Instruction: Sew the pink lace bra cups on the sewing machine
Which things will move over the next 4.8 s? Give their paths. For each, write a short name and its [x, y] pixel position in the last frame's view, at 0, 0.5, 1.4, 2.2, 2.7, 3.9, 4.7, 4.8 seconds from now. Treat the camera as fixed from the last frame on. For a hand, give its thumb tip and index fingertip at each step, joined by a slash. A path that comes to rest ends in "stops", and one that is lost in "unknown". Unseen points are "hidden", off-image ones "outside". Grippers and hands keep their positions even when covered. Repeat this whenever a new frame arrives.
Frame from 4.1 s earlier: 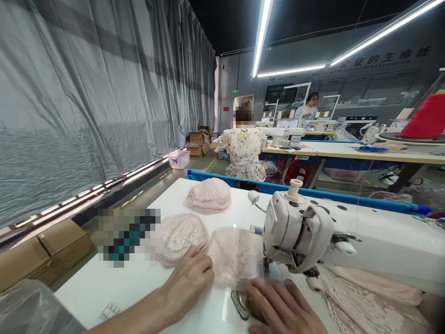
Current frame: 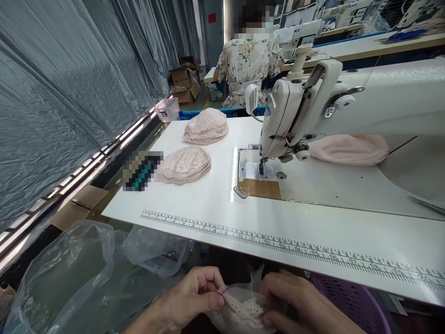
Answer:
pink lace and mesh bra cup: [238, 311] [228, 316] [234, 323] [232, 324] [213, 315] [210, 329] [212, 311] [210, 310]
left hand: [226, 301]/[220, 298] [216, 299]/[213, 301] outside/[226, 326] [229, 327]/[227, 323] [201, 327]/[192, 320] outside [197, 302]/[182, 301] [195, 297]/[180, 298]
right hand: [269, 317]/[267, 318] outside/[249, 317] outside/[250, 326] outside [259, 324]/[248, 293] outside/[203, 306] outside/[235, 296] outside/[235, 292]

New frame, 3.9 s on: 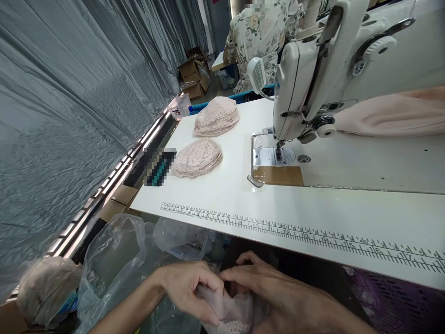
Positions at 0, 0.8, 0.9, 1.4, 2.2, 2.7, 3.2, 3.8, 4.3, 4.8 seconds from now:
pink lace and mesh bra cup: [228, 312] [230, 296] [228, 294] [235, 295] [243, 309] [244, 306] [251, 301] [254, 301] [252, 296] [254, 286]
left hand: [221, 330]/[213, 319] [213, 285]/[201, 284] [212, 281]/[199, 281] [206, 288]/[194, 288] [231, 311]/[235, 310] [241, 308]/[245, 305] [251, 323]/[250, 302] [253, 314]/[244, 298] [254, 318]/[251, 288] [249, 301]/[248, 277]
right hand: outside/[221, 290] outside/[254, 284] outside/[254, 280] [274, 315]/[268, 304] outside [261, 333]/[277, 326] [259, 316]/[277, 323] [269, 313]/[284, 322] [265, 307]/[280, 316] [276, 301]/[286, 300]

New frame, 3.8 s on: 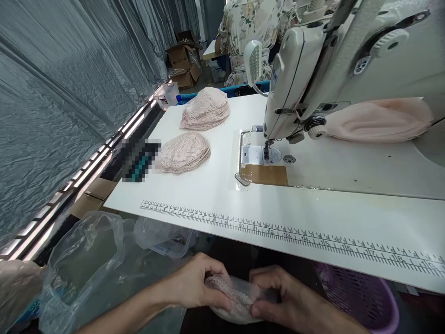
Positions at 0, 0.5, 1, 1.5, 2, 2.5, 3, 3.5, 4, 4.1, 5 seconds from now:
pink lace and mesh bra cup: [235, 301] [234, 295] [236, 285] [243, 290] [240, 295] [239, 293] [239, 292] [238, 290] [238, 291] [240, 293] [238, 299]
left hand: [234, 314]/[226, 297] [235, 319]/[233, 287] [231, 302]/[231, 277] [240, 291]/[233, 283] [243, 293]/[237, 289] [237, 309]/[233, 294] [238, 307]/[229, 297] [239, 305]/[225, 295] [242, 312]/[238, 304] [242, 302]/[235, 303] [239, 290]/[230, 306]
right hand: [249, 313]/[262, 318] [246, 306]/[259, 311] [256, 299]/[266, 298] [259, 298]/[268, 295] [254, 304]/[265, 312] [250, 297]/[263, 303] [254, 298]/[261, 300] [250, 307]/[253, 301] [253, 306]/[262, 307] [255, 302]/[262, 306] [242, 292]/[251, 301]

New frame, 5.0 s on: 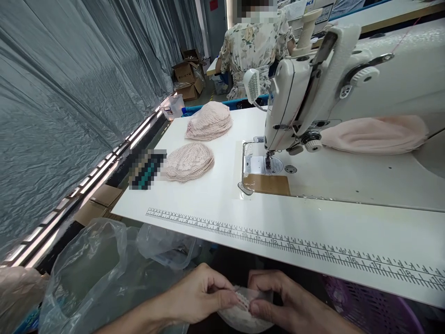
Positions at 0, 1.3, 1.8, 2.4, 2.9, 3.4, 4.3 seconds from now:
left hand: [242, 301]/[234, 319] [251, 303]/[239, 306] [245, 305]/[239, 303] [235, 304]/[234, 309] [242, 305]/[241, 305] [239, 317]/[237, 303] [243, 315]/[237, 315]
right hand: [246, 304]/[255, 315] [252, 313]/[264, 317] outside outside [255, 329]/[270, 330] [257, 312]/[273, 321] [245, 314]/[253, 315]

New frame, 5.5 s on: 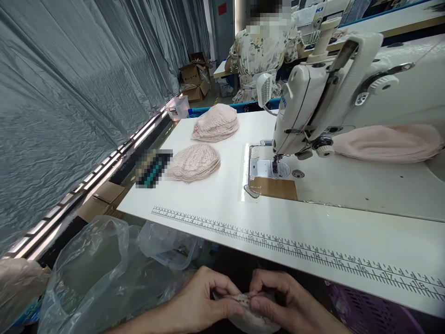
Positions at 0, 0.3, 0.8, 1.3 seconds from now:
pink lace and mesh bra cup: [247, 313] [249, 308] [258, 316] [253, 317]
left hand: [247, 309]/[246, 309] [253, 314]/[247, 306] [253, 315]/[243, 313] [253, 318]/[246, 319]
right hand: [247, 296]/[260, 309] [248, 293]/[261, 306] [264, 290]/[274, 320] [266, 330]/[269, 326]

